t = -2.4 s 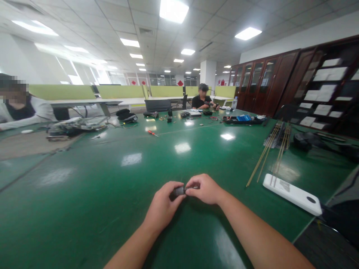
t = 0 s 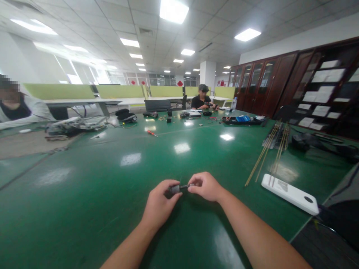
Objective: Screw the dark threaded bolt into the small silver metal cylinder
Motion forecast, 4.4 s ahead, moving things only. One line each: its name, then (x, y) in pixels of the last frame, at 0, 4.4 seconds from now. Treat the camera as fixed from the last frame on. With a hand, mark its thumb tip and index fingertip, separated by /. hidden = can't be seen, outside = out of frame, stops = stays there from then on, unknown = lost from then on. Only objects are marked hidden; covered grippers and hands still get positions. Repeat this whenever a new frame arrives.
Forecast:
right hand: (189, 190)/(188, 189) (197, 175)/(192, 180)

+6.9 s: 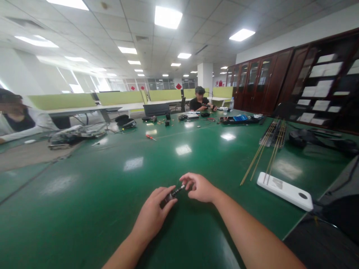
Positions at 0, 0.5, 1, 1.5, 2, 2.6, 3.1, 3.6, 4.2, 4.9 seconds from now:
dark threaded bolt: (178, 191) (183, 193) (184, 195) (184, 195) (184, 195) (184, 195) (182, 194) (180, 193) stops
right hand: (189, 196)/(180, 182) (182, 203)/(178, 194) (181, 201)/(178, 197) (179, 200)/(176, 198) (180, 200)/(177, 199) (180, 200)/(178, 198) (181, 198)/(179, 197) (182, 197)/(181, 196) (183, 195)/(182, 195) (184, 194)/(184, 192)

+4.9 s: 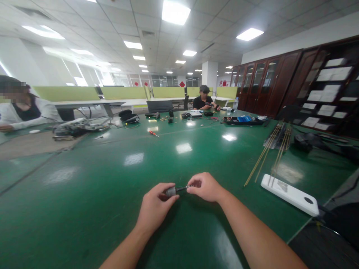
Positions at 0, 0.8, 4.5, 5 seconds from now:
small silver metal cylinder: (171, 192) (166, 187) hidden (159, 202)
dark threaded bolt: (181, 189) (172, 178) hidden (157, 193)
left hand: (177, 194)/(176, 187) (172, 186)/(168, 181) unknown
right hand: (188, 191)/(187, 189) (194, 173)/(195, 177) (191, 179)/(189, 181) (192, 187)/(187, 180)

